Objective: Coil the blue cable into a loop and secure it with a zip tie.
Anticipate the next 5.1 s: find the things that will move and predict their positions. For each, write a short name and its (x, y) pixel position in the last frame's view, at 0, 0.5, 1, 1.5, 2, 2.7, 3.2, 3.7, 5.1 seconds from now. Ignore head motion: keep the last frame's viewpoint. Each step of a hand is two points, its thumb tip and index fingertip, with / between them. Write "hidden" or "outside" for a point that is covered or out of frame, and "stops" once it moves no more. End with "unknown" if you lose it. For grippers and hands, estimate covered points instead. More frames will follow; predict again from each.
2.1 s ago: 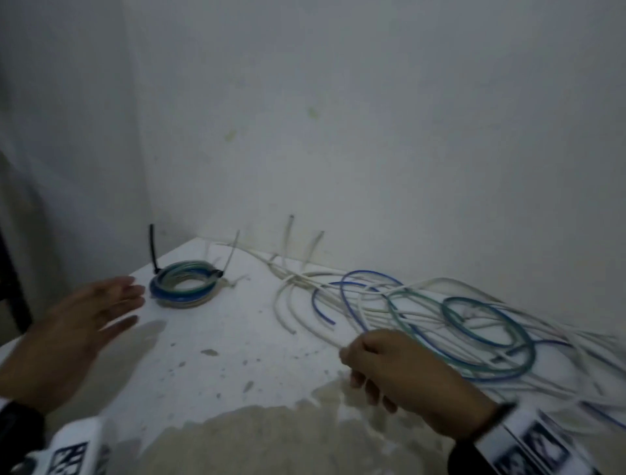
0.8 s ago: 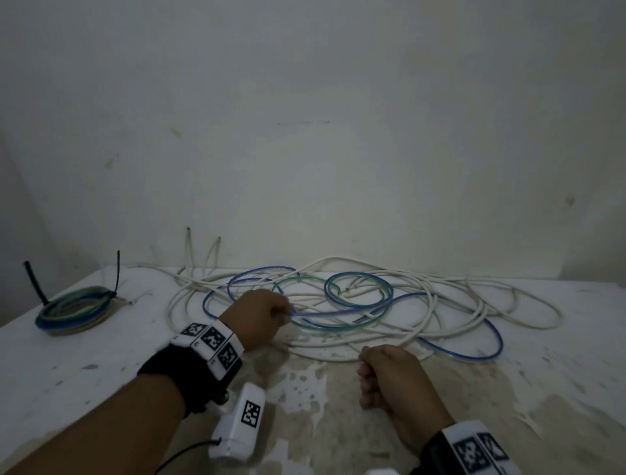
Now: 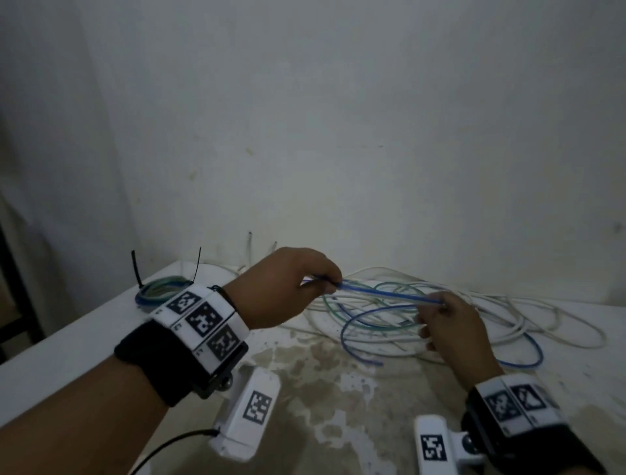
blue cable: (381, 299) (406, 302) (387, 283) (369, 225) (418, 133) (254, 311) (333, 268) (273, 300) (254, 229)
left hand: (334, 281)/(341, 283) (311, 325)/(316, 323) (328, 243)/(338, 274) (183, 146)/(201, 141) (146, 134)/(164, 136) (252, 206)/(273, 210) (292, 269)/(285, 301) (270, 268)/(293, 296) (199, 200)/(215, 196)
right hand: (418, 306)/(417, 303) (488, 236)/(496, 238) (442, 172)/(421, 177) (415, 279)/(421, 295) (511, 200)/(507, 204) (332, 310)/(387, 342) (376, 240)/(375, 251) (352, 231)/(363, 255) (332, 317)/(308, 304)

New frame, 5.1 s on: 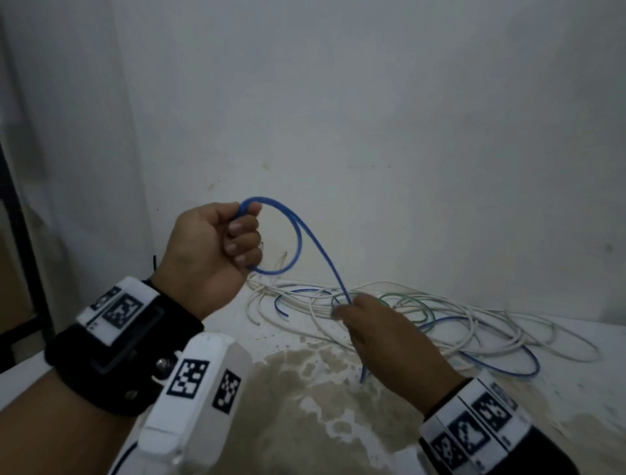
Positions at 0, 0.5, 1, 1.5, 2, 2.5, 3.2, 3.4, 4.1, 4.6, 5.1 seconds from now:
blue cable: (291, 235) (291, 244) (322, 297) (326, 329) (352, 290) (365, 299) (433, 303) (443, 332) (492, 290) (491, 276) (482, 313)
left hand: (241, 210)/(254, 207) (229, 216)/(236, 215) (259, 241)/(278, 245) (294, 249)/(299, 261) (342, 285)/(362, 311) (356, 296)/(374, 317) (407, 309)/(417, 316) (403, 282)/(403, 244) (379, 345)/(411, 359) (399, 374)/(430, 364) (440, 371)/(437, 390)
right hand: (347, 318)/(325, 306) (367, 331)/(361, 321) (385, 304)/(375, 328) (324, 329)/(331, 355) (334, 277)/(346, 311) (360, 263)/(378, 299) (443, 298)/(427, 304) (462, 312)/(440, 322) (548, 256)/(539, 259) (542, 234)/(527, 239) (528, 270)/(518, 271)

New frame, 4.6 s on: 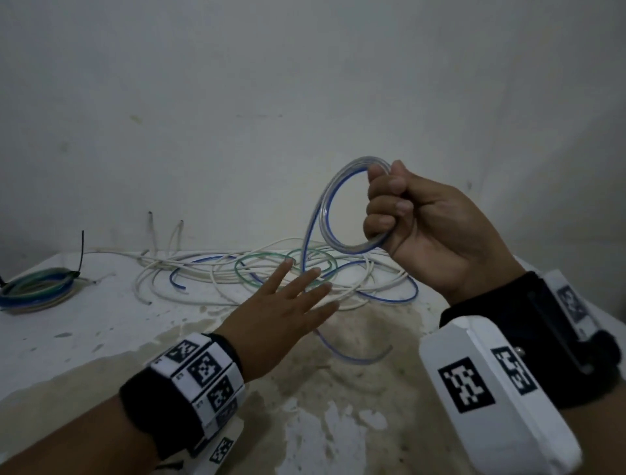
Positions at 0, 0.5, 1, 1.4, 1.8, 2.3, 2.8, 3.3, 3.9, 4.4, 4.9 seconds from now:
blue cable: (350, 211) (350, 250) (349, 282) (310, 283) (310, 293) (295, 299) (284, 301) (347, 307) (360, 345) (383, 397) (385, 421)
left hand: (288, 322)/(320, 307) (310, 311)/(312, 329) (337, 327)/(345, 314) (314, 262)/(319, 255) (315, 276)/(314, 272) (304, 263)/(299, 263) (297, 260)/(285, 264) (316, 275)/(331, 277) (338, 301)/(360, 298) (359, 335)/(385, 338) (368, 358)/(395, 363)
right hand: (391, 163)/(375, 168) (392, 204)/(381, 206) (351, 237)/(342, 241) (308, 256)/(289, 263) (303, 266)/(284, 266) (291, 284)/(268, 284) (291, 286)/(276, 315) (383, 274)/(347, 277) (377, 293)/(368, 272) (379, 328)/(366, 333) (390, 348)/(378, 353)

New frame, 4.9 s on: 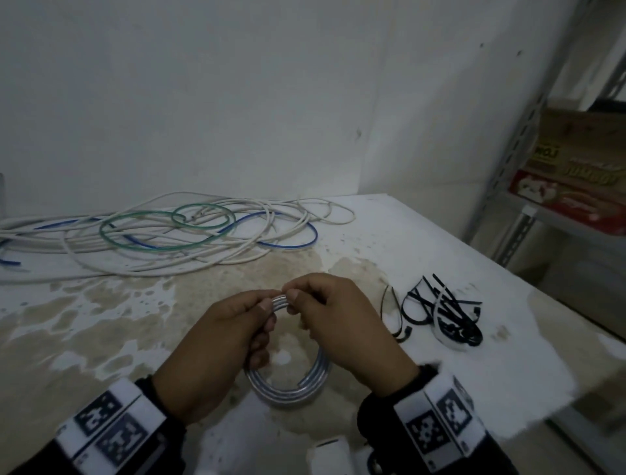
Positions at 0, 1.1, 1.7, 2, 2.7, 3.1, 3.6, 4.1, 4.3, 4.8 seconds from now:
blue cable: (288, 355) (243, 303) (197, 279) (187, 282) (193, 312) (197, 319) (199, 319) (208, 310) (209, 310) (215, 314)
black zip tie: (399, 313) (378, 313) (176, 260) (131, 241) (172, 261) (194, 263) (195, 263) (201, 274) (199, 262) (201, 262)
left hand: (268, 300)/(294, 299) (207, 265)/(226, 261) (152, 245)/(175, 252) (157, 253)/(174, 253) (183, 257)/(180, 224) (192, 261)/(205, 251) (194, 264)/(212, 257) (198, 265)/(220, 258) (198, 255)/(211, 251) (207, 262)/(223, 274)
right hand: (289, 286)/(278, 294) (373, 285)/(384, 297) (218, 257)/(214, 267) (169, 261)/(180, 270) (199, 263)/(193, 244) (217, 246)/(207, 229) (212, 250)/(203, 235) (212, 253)/(204, 252) (212, 247)/(206, 242) (208, 253)/(204, 260)

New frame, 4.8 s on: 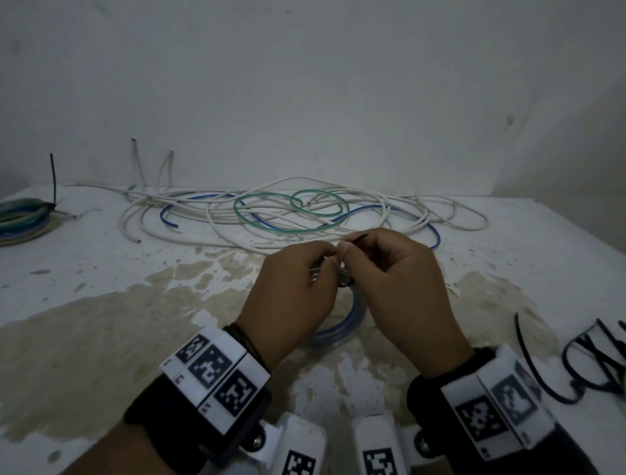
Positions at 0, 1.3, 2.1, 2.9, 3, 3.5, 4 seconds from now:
blue cable: (337, 311) (344, 304) (333, 307) (333, 304) (332, 305) (347, 317) (334, 327)
black zip tie: (347, 257) (366, 245) (337, 249) (338, 250) (352, 250) (344, 266) (349, 255)
left hand: (335, 254)/(347, 269) (340, 250)/(340, 279) (318, 252)/(331, 236) (340, 254)/(344, 250) (335, 257)/(341, 253) (334, 266)/(338, 272) (340, 260)/(344, 264)
right hand: (340, 244)/(337, 253) (347, 242)/(344, 246) (339, 249)/(339, 237) (341, 252)/(339, 246) (349, 244)/(345, 242) (347, 256)/(336, 253) (342, 259)/(334, 256)

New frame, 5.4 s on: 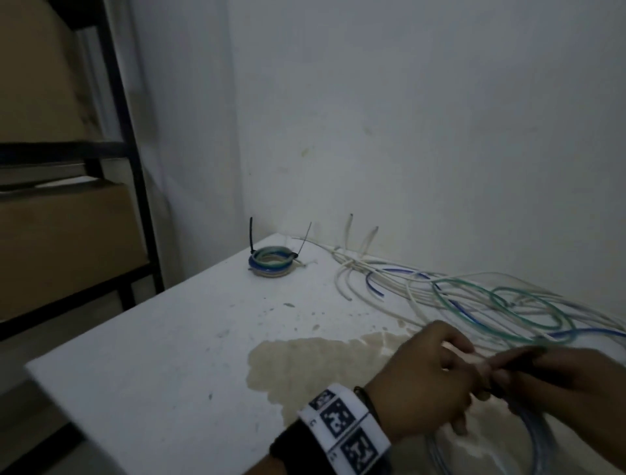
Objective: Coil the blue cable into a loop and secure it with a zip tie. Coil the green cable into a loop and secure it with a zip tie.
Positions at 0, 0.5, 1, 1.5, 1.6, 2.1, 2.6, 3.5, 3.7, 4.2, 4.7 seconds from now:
blue cable: (494, 441) (319, 289) (273, 243) (272, 254) stops
black zip tie: (518, 360) (360, 260) (294, 223) (282, 236) (287, 237) (287, 236) (285, 242) stops
green cable: (504, 311) (504, 311) (504, 311) (504, 311) (504, 311) (504, 311) (504, 311) (504, 311) (504, 311) (483, 311) (532, 339)
left hand: (484, 361)/(473, 352) (292, 278)/(301, 281) (234, 251)/(244, 253) (237, 250)/(250, 251) (237, 249)/(250, 251) (240, 249)/(254, 251) (235, 247)/(236, 246) (479, 313)/(472, 310) (477, 291)/(466, 307) (481, 299)/(488, 301) (608, 332)/(596, 329)
right hand: (517, 405)/(483, 367) (339, 287)/(336, 278) (284, 243)/(279, 245) (279, 248)/(279, 258) (279, 250)/(283, 262) (278, 251)/(284, 262) (293, 259)/(302, 260) (623, 391)/(612, 399) (622, 399)/(611, 402) (625, 394)/(610, 397) (623, 370)/outside

